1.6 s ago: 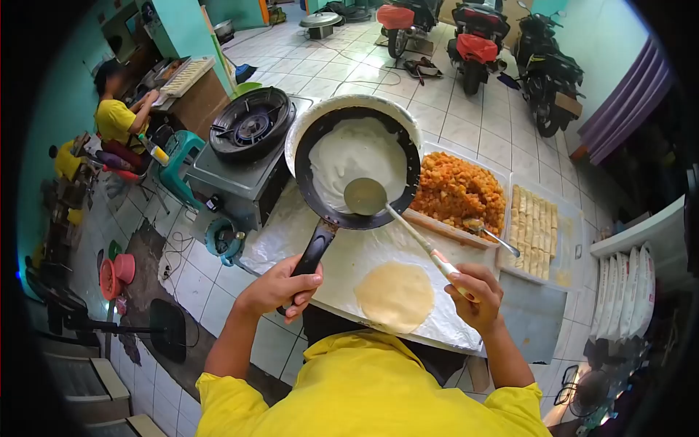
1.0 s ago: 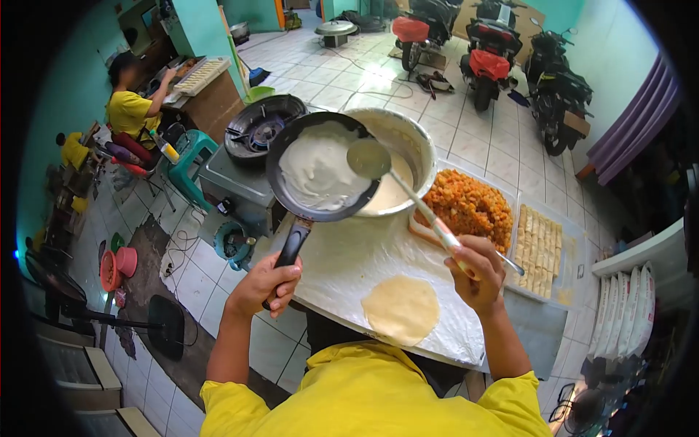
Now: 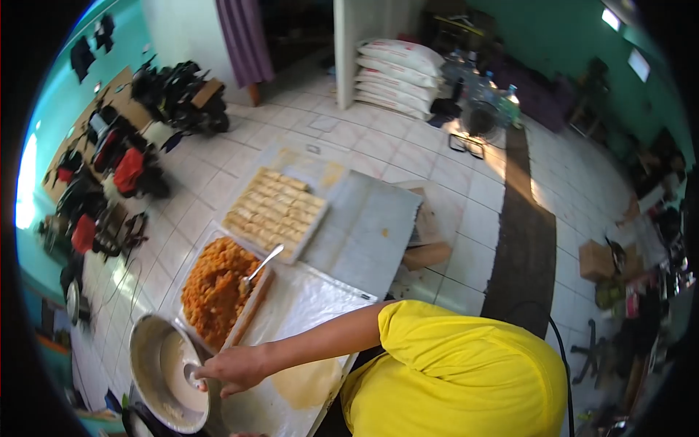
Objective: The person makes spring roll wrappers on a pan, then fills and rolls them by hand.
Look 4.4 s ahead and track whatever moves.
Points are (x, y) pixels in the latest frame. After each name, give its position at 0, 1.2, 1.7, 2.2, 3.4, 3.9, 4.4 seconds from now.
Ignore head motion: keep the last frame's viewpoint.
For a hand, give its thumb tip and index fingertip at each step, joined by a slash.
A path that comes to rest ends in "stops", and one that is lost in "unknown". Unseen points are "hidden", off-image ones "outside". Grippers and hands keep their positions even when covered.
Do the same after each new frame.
metal spoon: (262, 265) (262, 265) (262, 265) (262, 265) (262, 265) (243, 253) (261, 258)
left hand: outside/(234, 432) (272, 370)/(259, 360) unknown
right hand: (227, 394)/(210, 379) (271, 357)/(266, 349) unknown

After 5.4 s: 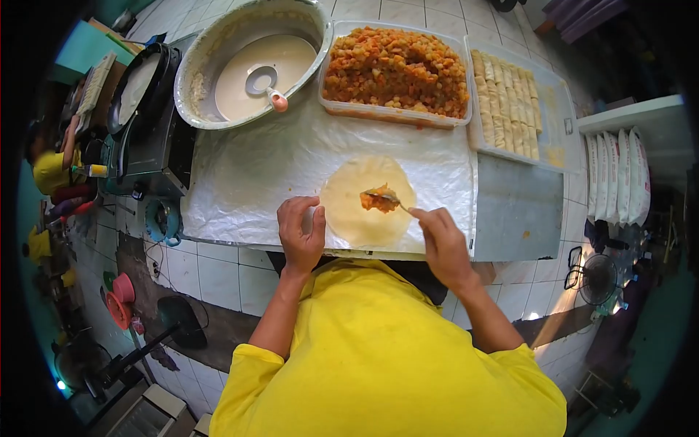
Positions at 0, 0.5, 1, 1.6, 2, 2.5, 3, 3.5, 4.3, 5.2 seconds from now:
metal spoon: (400, 204) (396, 204) (386, 205) (434, 121) (437, 99) (431, 118) (369, 196) (453, 98) (469, 119) (469, 119)
left hand: (320, 209)/(316, 202) (342, 219)/(341, 210) (359, 220)/(364, 201) (352, 220)/(354, 207) (346, 226)/(346, 210) (337, 215)/(337, 198) (348, 219)/(354, 203) (334, 219)/(335, 206) (359, 220)/(366, 194) (361, 222)/(362, 198)
right hand: (423, 228)/(413, 210) (422, 223)/(412, 210) (411, 224)/(402, 209) (462, 146)/(452, 131) (458, 104)/(450, 99) (462, 120)/(451, 116) (386, 201)/(388, 198) (478, 119)/(470, 113) (374, 223)/(374, 198) (381, 223)/(381, 204)

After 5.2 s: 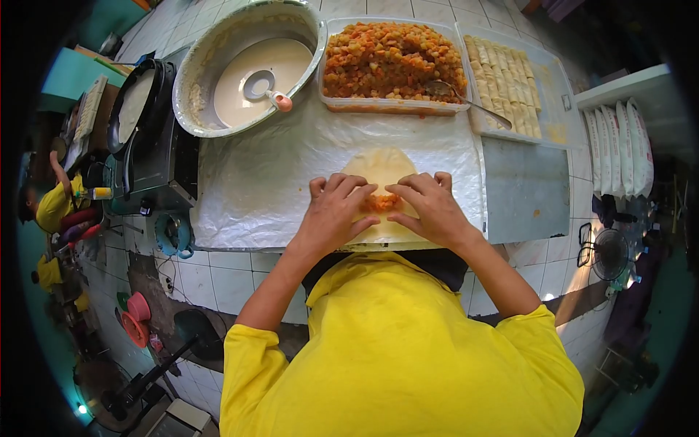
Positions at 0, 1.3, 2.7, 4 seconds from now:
left hand: (374, 216)/(373, 192) (367, 143)/(358, 94) (328, 216)/(325, 203) (413, 191)/(420, 184)
right hand: (394, 214)/(392, 195) (417, 137)/(405, 101) (378, 198)/(368, 194) (427, 215)/(436, 188)

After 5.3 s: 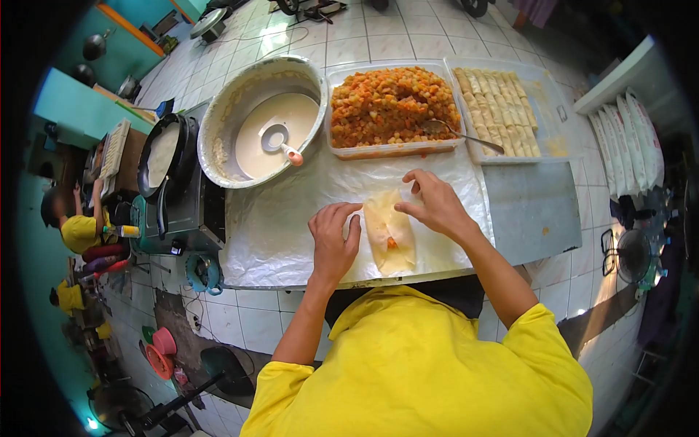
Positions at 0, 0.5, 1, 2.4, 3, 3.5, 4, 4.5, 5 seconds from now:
left hand: (357, 221)/(360, 208) (355, 215)/(354, 204) (361, 206)/(355, 191) (370, 229)/(364, 227) (384, 246)/(382, 232) (396, 253)/(390, 237) (388, 251)/(389, 232) (384, 254)/(386, 234) (409, 249)/(405, 219)
right hand: (401, 207)/(411, 184) (404, 205)/(410, 182) (403, 188)/(415, 181) (410, 224)/(411, 217) (401, 246)/(396, 232) (402, 192)/(405, 186) (400, 252)/(397, 233) (404, 252)/(400, 233) (412, 195)/(417, 184)

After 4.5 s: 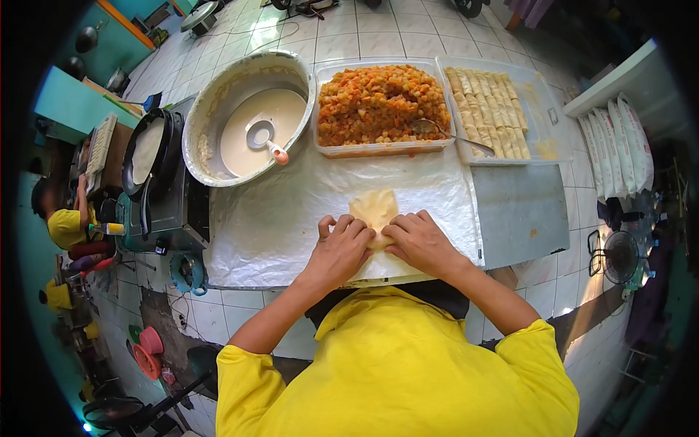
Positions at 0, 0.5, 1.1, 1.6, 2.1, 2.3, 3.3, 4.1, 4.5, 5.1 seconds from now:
thin spring roll wrapper: (375, 221) (376, 220) (376, 213) (375, 229) (375, 220) (374, 213) (375, 217) (371, 207) (369, 190) (364, 198)
left hand: (369, 255)/(372, 234) (395, 250)/(391, 220) (398, 244)/(391, 211) (364, 247)/(359, 227) (374, 243)/(369, 231) (373, 236)/(368, 222) (362, 237)/(357, 220) (355, 226)/(345, 212) (350, 188)/(336, 176) (341, 205)/(324, 191)
right hand: (390, 253)/(386, 234) (399, 196)/(404, 184) (391, 192)/(400, 183) (397, 241)/(395, 229) (386, 242)/(387, 230) (384, 234)/(386, 221) (396, 233)/(394, 214) (397, 220)/(400, 203) (393, 182)/(395, 169) (369, 210)/(363, 188)

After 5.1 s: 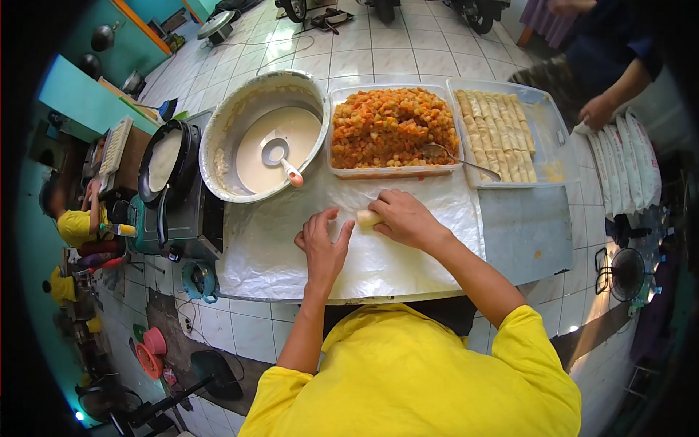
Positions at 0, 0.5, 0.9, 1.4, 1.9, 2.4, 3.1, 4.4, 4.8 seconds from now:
black frying pan: (165, 161) (165, 161) (165, 161) (165, 161) (165, 161) (165, 161) (161, 158) (160, 248) (169, 263)
metal ladle with pink-tipped handle: (284, 162) (284, 162) (284, 162) (284, 162) (284, 162) (284, 162) (284, 162) (284, 162) (269, 127)
thin spring roll wrapper: (374, 219) (414, 216) (545, 146) (542, 166) hidden hidden hidden hidden hidden
thin spring roll wrapper: (164, 160) (164, 160) (164, 160) (164, 160) (164, 160) (164, 160) (152, 163) (357, 264) (357, 264)
left hand: (352, 225)/(335, 210) (356, 245)/(348, 237) (354, 249)/(348, 241) (349, 247)/(345, 241) (351, 247)/(345, 242) (197, 270)/(193, 267) (203, 247)/(218, 250) (237, 303)/(246, 309) (236, 311)/(243, 316)
right hand: (378, 231)/(373, 210) (412, 218)/(403, 207) (541, 142)/(539, 143) (537, 165)/(545, 169) (536, 168)/(541, 169) (539, 159)/(546, 148) (229, 243)/(211, 205) (299, 213)/(313, 162) (276, 147)/(268, 134)

